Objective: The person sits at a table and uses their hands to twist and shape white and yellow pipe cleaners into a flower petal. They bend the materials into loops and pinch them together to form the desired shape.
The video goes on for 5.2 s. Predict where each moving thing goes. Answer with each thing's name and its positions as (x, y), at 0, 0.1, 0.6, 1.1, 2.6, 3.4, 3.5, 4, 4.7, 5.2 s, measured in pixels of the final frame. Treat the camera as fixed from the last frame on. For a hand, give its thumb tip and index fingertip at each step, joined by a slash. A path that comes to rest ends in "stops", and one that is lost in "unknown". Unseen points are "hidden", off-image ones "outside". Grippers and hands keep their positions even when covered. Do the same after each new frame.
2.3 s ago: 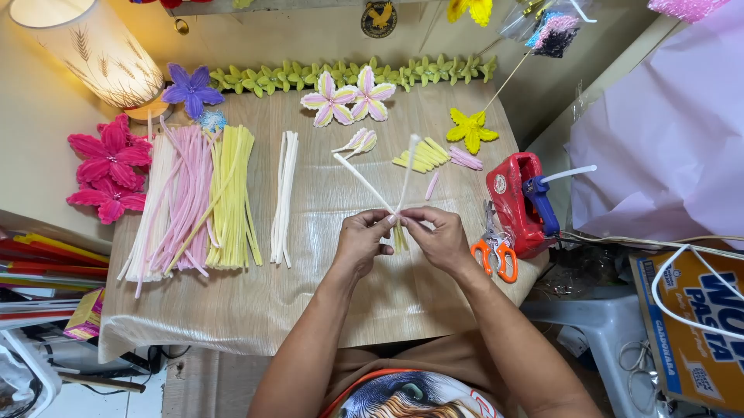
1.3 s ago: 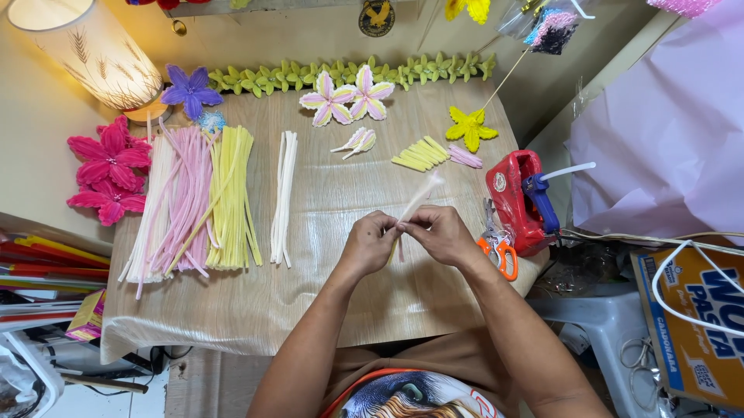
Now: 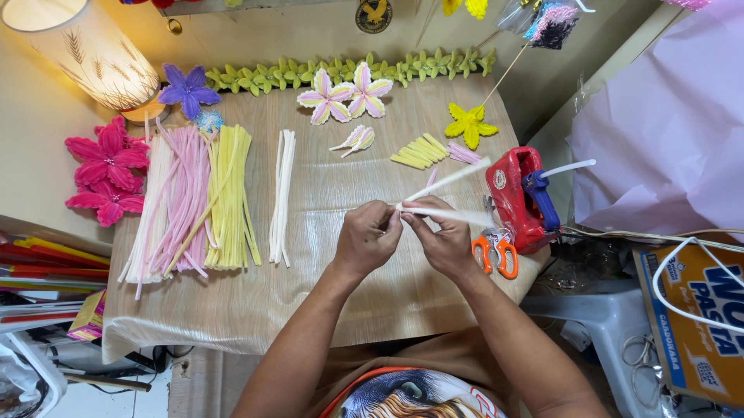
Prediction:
white pipe cleaner with pink and yellow strands: (401, 208) (400, 208) (409, 221) (405, 220) (415, 223) (386, 208) (385, 208) (386, 200) (391, 204) (398, 209)
left hand: (394, 212)/(395, 219) (394, 212)/(394, 219) (398, 224)/(396, 231) (397, 226)/(398, 231) (405, 226)/(399, 241) (389, 211)/(389, 208) (394, 211)/(393, 206) (400, 176)/(378, 208) (392, 209)/(399, 208) (391, 219)/(393, 213)
right hand: (402, 213)/(400, 206) (404, 211)/(398, 207) (411, 224)/(412, 227) (411, 220)/(409, 220) (420, 227)/(422, 232) (433, 179)/(432, 177) (415, 196)/(418, 177) (348, 269)/(351, 264) (403, 209)/(396, 212) (400, 216)/(391, 211)

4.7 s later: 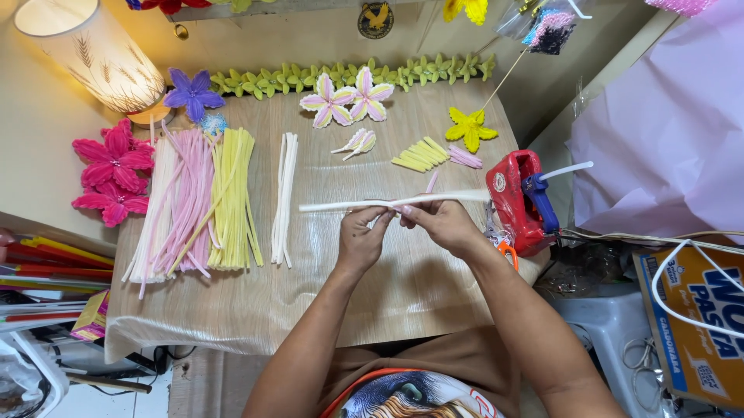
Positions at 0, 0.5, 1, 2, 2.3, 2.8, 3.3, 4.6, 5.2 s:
white pipe cleaner with pink and yellow strands: (392, 206) (399, 211) (380, 215) (376, 212) (379, 214) (377, 212) (383, 219) stops
left hand: (393, 211)/(400, 210) (392, 221)/(394, 214) (381, 225)/(383, 222) (390, 222)/(386, 223) (380, 225)/(380, 225) (376, 214)/(376, 214) (384, 226)/(377, 225) (380, 228)/(380, 230) (394, 225)/(386, 225)
right hand: (404, 210)/(397, 214) (401, 217)/(392, 213) (420, 215)/(414, 218) (400, 224)/(395, 228) (407, 217)/(404, 223) (405, 225)/(401, 227) (409, 223)/(411, 202) (420, 223)/(417, 236) (389, 227)/(391, 234)

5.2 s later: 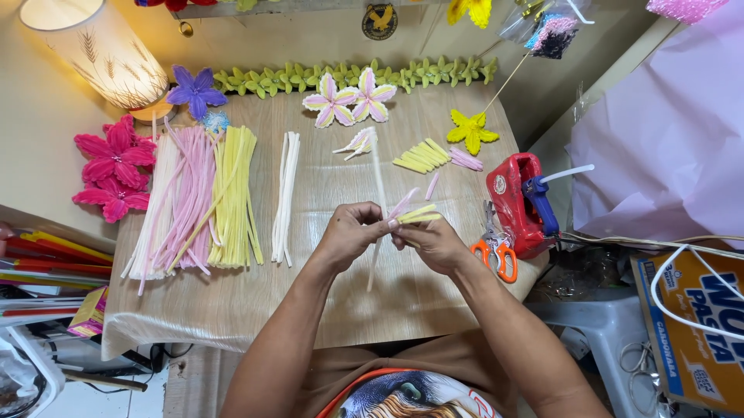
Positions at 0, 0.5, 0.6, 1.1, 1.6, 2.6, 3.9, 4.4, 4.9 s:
white pipe cleaner with pink and yellow strands: (388, 222) (372, 200) (369, 200) (373, 217) (377, 218) (381, 210) (393, 201) (378, 200) (383, 201)
left hand: (395, 225)/(387, 225) (375, 199)/(373, 207) (370, 201)/(370, 207) (375, 220)/(371, 228) (373, 227)/(369, 233) (381, 218)/(380, 219) (398, 212)/(387, 218) (380, 193)/(392, 194) (387, 201)/(392, 192)
right hand: (390, 227)/(392, 233) (392, 222)/(391, 224) (393, 225)/(392, 226) (410, 224)/(412, 220) (403, 224)/(404, 225) (387, 244)/(385, 257) (395, 226)/(390, 238) (389, 232)/(386, 251) (391, 226)/(386, 246)

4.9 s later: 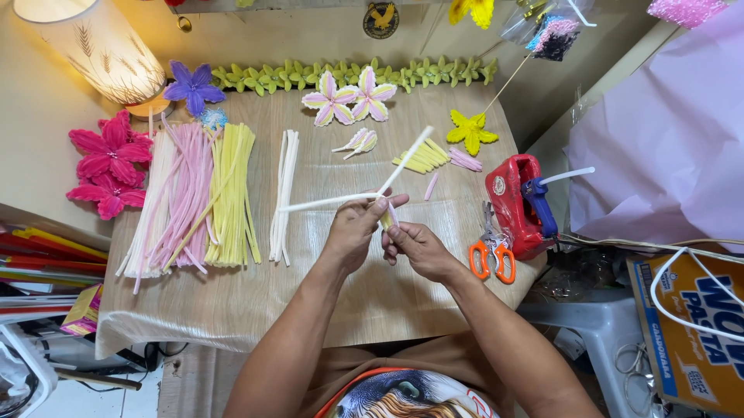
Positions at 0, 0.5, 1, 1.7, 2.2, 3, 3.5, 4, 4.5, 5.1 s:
white pipe cleaner with pink and yellow strands: (382, 200) (372, 201) (362, 194) (351, 186) (373, 184) (384, 202) (382, 200) (386, 202) stops
yellow flower on a wooden stick: (471, 130) (471, 130) (460, 119) (455, 81) (452, 155) (484, 198) (509, 185) (494, 197) stops
left hand: (387, 200)/(391, 191) (384, 207)/(391, 213) (360, 196)/(367, 197) (351, 188)/(352, 186) (374, 186)/(376, 185) (386, 209)/(384, 200) (379, 198)/(381, 196) (384, 204)/(383, 199) stops
right hand: (390, 225)/(385, 246) (375, 225)/(372, 194) (453, 125)/(464, 103) (482, 68)/(471, 76) (396, 169)/(383, 168) (390, 203)/(392, 208) (394, 193)/(388, 200) (401, 210)/(399, 200) (396, 203)/(394, 192) (394, 204)/(387, 206)

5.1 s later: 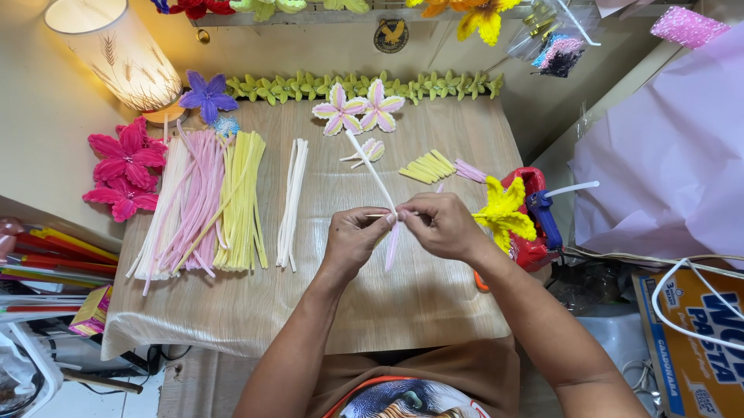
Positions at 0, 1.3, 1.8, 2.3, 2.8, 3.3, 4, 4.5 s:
white pipe cleaner with pink and yellow strands: (395, 215) (398, 217) (399, 220) (398, 221) (397, 223) (393, 229) (399, 236) (389, 235)
yellow flower on a wooden stick: (501, 214) (504, 224) (506, 228) (507, 229) (510, 233) (512, 214) (504, 231) (517, 220)
left hand: (396, 216)/(396, 211) (396, 222)/(397, 215) (397, 224)/(399, 218) (395, 226)/(398, 220) (395, 227)/(396, 220) (394, 237)/(393, 235) (393, 239)/(397, 239) (387, 239)/(389, 235)
right hand: (402, 213)/(396, 216) (407, 209)/(404, 210) (411, 215)/(411, 208) (416, 210)/(413, 218) (423, 236)/(414, 239) (413, 228)/(412, 232) (404, 234)/(397, 242) (403, 234)/(418, 246)

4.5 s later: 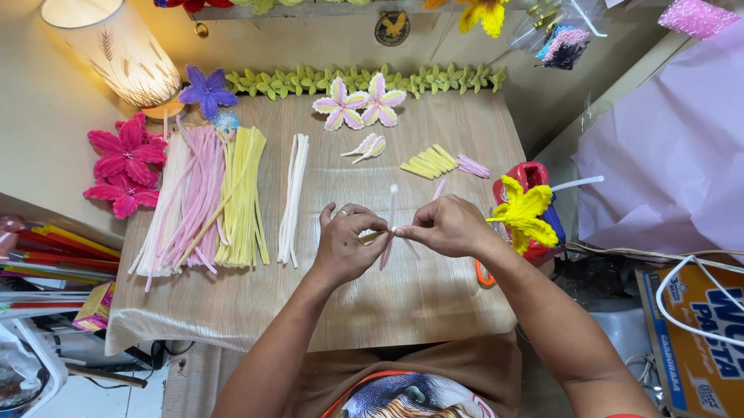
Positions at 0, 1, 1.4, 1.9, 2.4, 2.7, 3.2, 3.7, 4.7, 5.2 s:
yellow flower on a wooden stick: (520, 216) (503, 235) (493, 217) (514, 197) (517, 181) (526, 181) (521, 211) (519, 225) (520, 225) (524, 229)
left hand: (389, 235)/(390, 231) (396, 228)/(395, 221) (400, 228)/(401, 229) (398, 232)/(397, 225) (407, 237)/(400, 232) (404, 232)/(397, 227) (400, 236)/(399, 229) stops
right hand: (404, 230)/(420, 242) (402, 212)/(413, 233) (402, 225)/(407, 228) (402, 230)/(405, 234) (405, 227)/(409, 231) (399, 223)/(399, 227) (408, 235)/(410, 239) (418, 252)/(415, 242) (416, 223)/(414, 236) (417, 239)/(409, 241)

